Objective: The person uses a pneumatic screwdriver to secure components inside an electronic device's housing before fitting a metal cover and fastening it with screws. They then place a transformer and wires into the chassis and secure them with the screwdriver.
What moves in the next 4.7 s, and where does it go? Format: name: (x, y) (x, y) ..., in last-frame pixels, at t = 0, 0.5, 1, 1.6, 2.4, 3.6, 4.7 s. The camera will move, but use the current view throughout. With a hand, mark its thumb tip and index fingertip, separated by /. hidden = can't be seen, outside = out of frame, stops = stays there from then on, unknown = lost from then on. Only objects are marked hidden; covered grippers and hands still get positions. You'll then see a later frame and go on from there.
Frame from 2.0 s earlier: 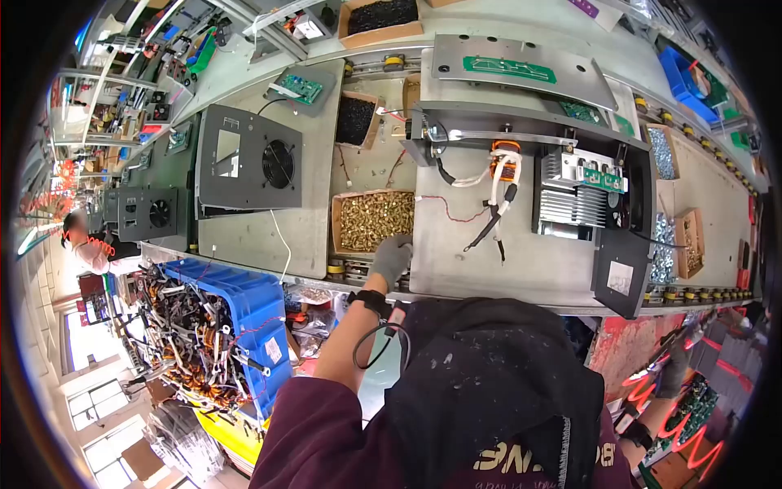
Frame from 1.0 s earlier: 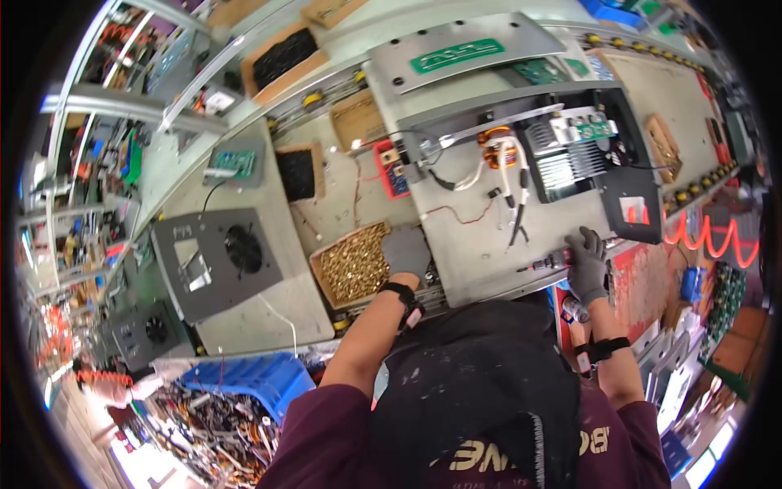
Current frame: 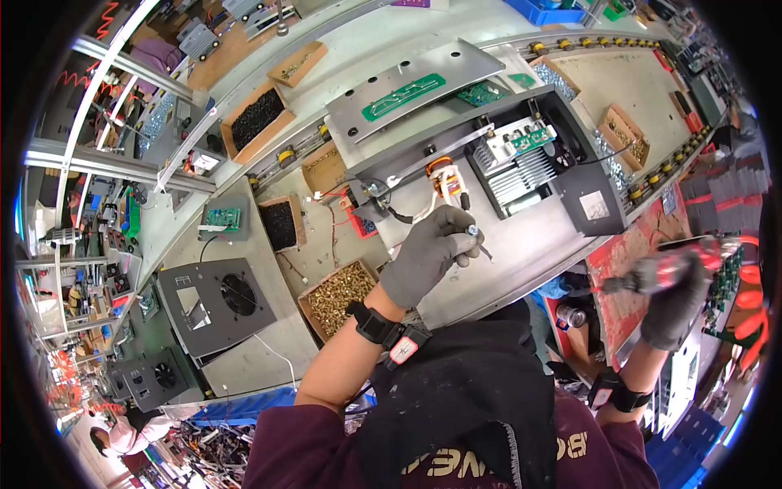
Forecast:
red pneumatic screwdriver: (666, 269) (635, 136) (629, 117) (600, 129) (574, 86) (542, 82) (589, 270)
small silver screw: (473, 231) (519, 193) (536, 179) (544, 163) hidden hidden hidden
left hand: (470, 238)/(472, 225) (518, 198)/(517, 184) (533, 172)/(532, 170) (427, 169)/(430, 182) (421, 164)/(430, 180) (417, 215)/(422, 205) (456, 228)/(475, 255)
right hand: (694, 259)/(691, 227) (651, 114)/(633, 92) (641, 107)/(617, 79) (620, 105)/(598, 101) (574, 71)/(552, 71) (515, 90)/(509, 79) (566, 280)/(546, 210)

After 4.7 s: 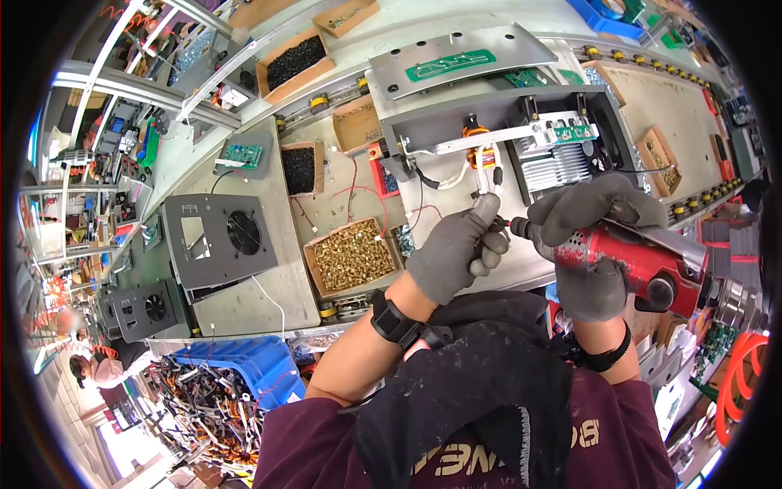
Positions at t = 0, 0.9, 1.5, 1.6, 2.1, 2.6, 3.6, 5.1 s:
red pneumatic screwdriver: (629, 259) (606, 217) (682, 174) (686, 157) (691, 153) (679, 164) (665, 126) (698, 204)
white cable with black sleeve: hidden (507, 201) (561, 158) (561, 158) (561, 158) (561, 158) (557, 137) (544, 161)
small brass screw: (499, 222) (500, 233) (532, 189) (537, 182) (558, 149) (577, 186) hidden hidden
left hand: (487, 197)/(499, 231) (497, 202)/(514, 190) (542, 160)/(549, 134) (543, 136)/(547, 128) (542, 121)/(552, 148) (521, 150)/(508, 132) (542, 152)/(548, 143) (488, 253)/(488, 244)
right hand: (609, 262)/(594, 190) (609, 202)/(601, 177) (705, 169)/(687, 133) (707, 150)/(688, 116) (698, 150)/(684, 103) (691, 152)/(672, 126) (641, 113)/(644, 95) (728, 214)/(720, 178)

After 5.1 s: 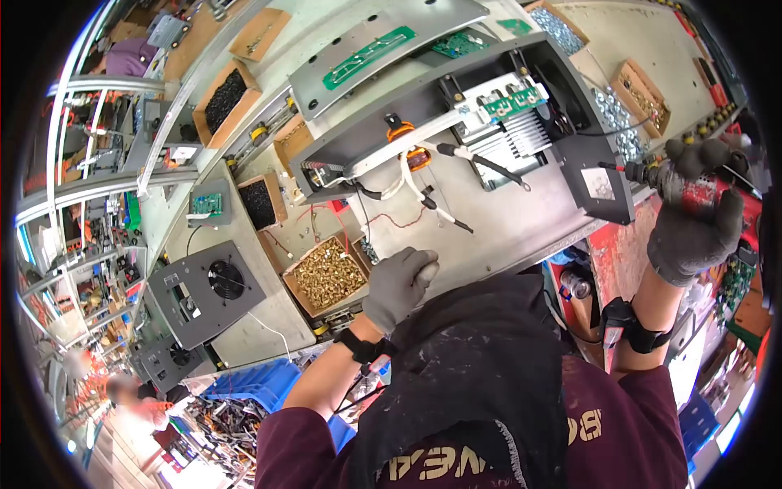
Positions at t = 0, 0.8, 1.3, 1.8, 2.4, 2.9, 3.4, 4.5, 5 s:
red pneumatic screwdriver: (690, 191) (655, 315) (650, 313) (672, 237) (643, 135) (600, 48) (568, 52) (714, 228) (693, 214)
white cable with black sleeve: (470, 155) (470, 155) (470, 155) (470, 155) (490, 160) (481, 134) (498, 137) (472, 121) (472, 121)
small brass screw: hidden (511, 255) (515, 255) (534, 234) (532, 174) (488, 90) hidden hidden hidden
left hand: (434, 267)/(434, 257) (504, 239)/(513, 254) (510, 232)/(515, 266) (533, 223)/(527, 260) (488, 168)/(474, 146) (478, 137)/(468, 130) (495, 160)/(481, 149) (553, 151)/(552, 140) (535, 179)/(545, 195)
right hand: (734, 207)/(722, 150) (671, 330)/(677, 253) (646, 330)/(656, 235) (678, 249)/(664, 176) (653, 118)/(639, 96) (580, 42)/(565, 17) (506, 62)/(509, 28) (714, 226)/(708, 189) (709, 239)/(692, 165)

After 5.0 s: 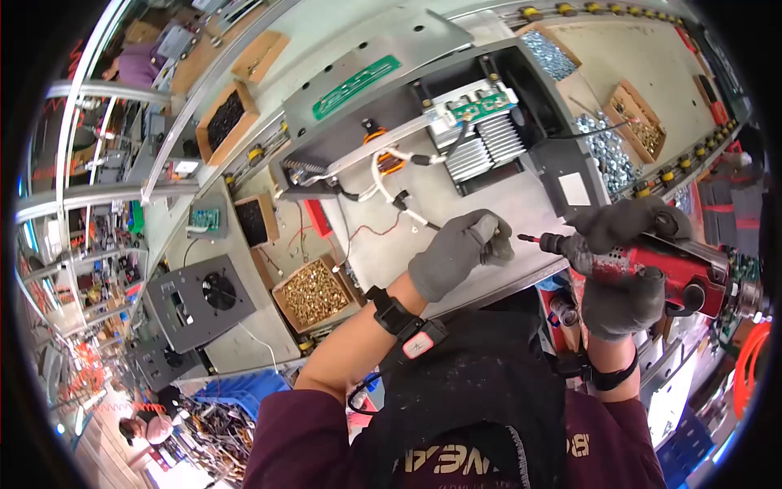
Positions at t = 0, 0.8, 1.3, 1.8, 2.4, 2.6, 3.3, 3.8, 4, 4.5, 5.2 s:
red pneumatic screwdriver: (648, 265) (528, 283) (618, 206) (591, 139) (552, 15) (560, 19) (558, 51) (584, 65) (588, 60) (562, 43) (451, 62)
white cable with black sleeve: (409, 211) (404, 219) (451, 229) (456, 207) (467, 108) (468, 111) (451, 143) (458, 154) stops
red wire with white connector: (301, 226) (301, 226) (301, 226) (301, 226) (301, 226) (301, 226) (301, 226) (301, 226) (293, 199) hidden hidden
small brass screw: hidden (402, 272) (495, 253) (495, 231) hidden hidden hidden hidden hidden hidden hidden
left hand: (494, 218)/(508, 232) (419, 217)/(414, 211) (434, 226)/(444, 215) (429, 206)/(447, 186) (444, 113)/(445, 96) (447, 119)/(446, 100) (479, 157)/(476, 120) (309, 245)/(308, 240) (323, 210)/(322, 206) (311, 162)/(311, 155) (296, 173)/(293, 170)
right hand: (661, 295)/(655, 206) (510, 297)/(523, 197) (633, 186)/(612, 149) (595, 116)/(569, 104) (526, 14)/outside (529, 19)/(523, 1) (520, 59)/(519, 32) (590, 49)/(574, 33) (608, 41)/(587, 21) (568, 16)/outside (426, 65)/(450, 17)

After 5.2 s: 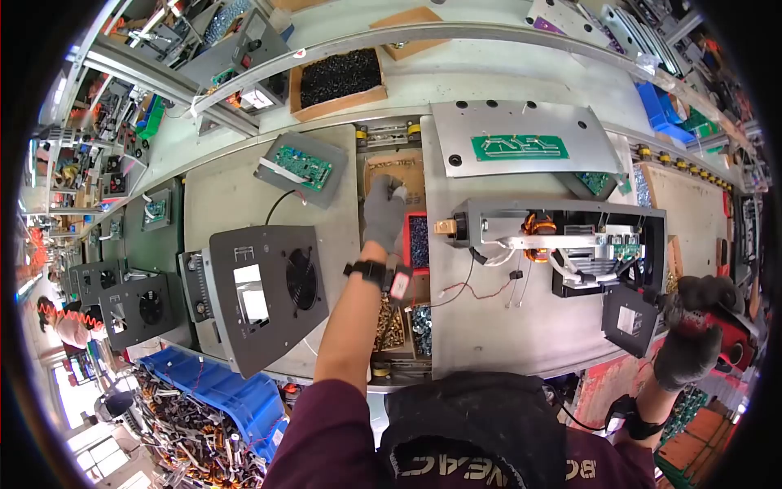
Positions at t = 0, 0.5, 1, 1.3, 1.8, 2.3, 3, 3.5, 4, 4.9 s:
red pneumatic screwdriver: (711, 328) (654, 425) (660, 426) (658, 412) (646, 433) (643, 409) (631, 413) (665, 425) (683, 414) (648, 319)
red wire with white connector: hidden hidden hidden hidden hidden hidden (459, 317) (448, 423) (274, 434) (506, 304)
small brass screw: hidden (532, 355) (536, 358) (532, 356) (515, 358) (524, 356) (529, 398) (568, 408) (590, 401) (528, 314)
left hand: (402, 192)/(399, 187) (525, 360)/(522, 356) (533, 358)/(529, 356) (533, 358)/(530, 357) (516, 361)/(510, 354) (517, 356)/(518, 351) (456, 315)/(454, 302) (424, 395)/(435, 355) outside (500, 303)/(502, 270)
right hand: (711, 331)/(718, 283) (663, 448)/(677, 386) (656, 449)/(672, 383) (665, 420)/(677, 358) (653, 450)/(671, 382) (661, 411)/(664, 353) (632, 432)/(640, 358) (676, 435)/(686, 381) (692, 425)/(705, 367) (661, 321)/(651, 265)

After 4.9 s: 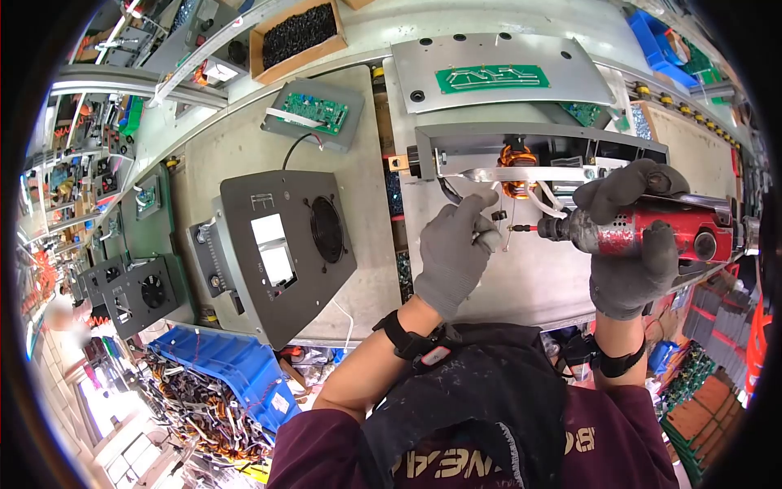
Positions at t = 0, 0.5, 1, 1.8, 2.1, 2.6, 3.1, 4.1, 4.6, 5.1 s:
red pneumatic screwdriver: (648, 232) (611, 218) (577, 175) (634, 359) (612, 345) hidden hidden hidden hidden hidden
red wire with white connector: (495, 230) (429, 226) (419, 228) (473, 229) stops
small brass screw: (511, 227) (483, 206) hidden hidden hidden hidden hidden hidden hidden hidden
left hand: (490, 232)/(489, 196) (499, 228)/(484, 200) (487, 193)/(472, 189) (478, 222)/(458, 200) (583, 243)/(591, 217) (571, 237)/(593, 212) (445, 202)/(395, 142) (428, 180)/(411, 129) (428, 180)/(407, 137) (422, 161)/(412, 135)
right hand: (662, 233)/(644, 172) (582, 223)/(595, 171) (522, 164)/(545, 121) (609, 342)/(624, 330) (603, 344)/(616, 338) (710, 167)/(722, 129) unknown

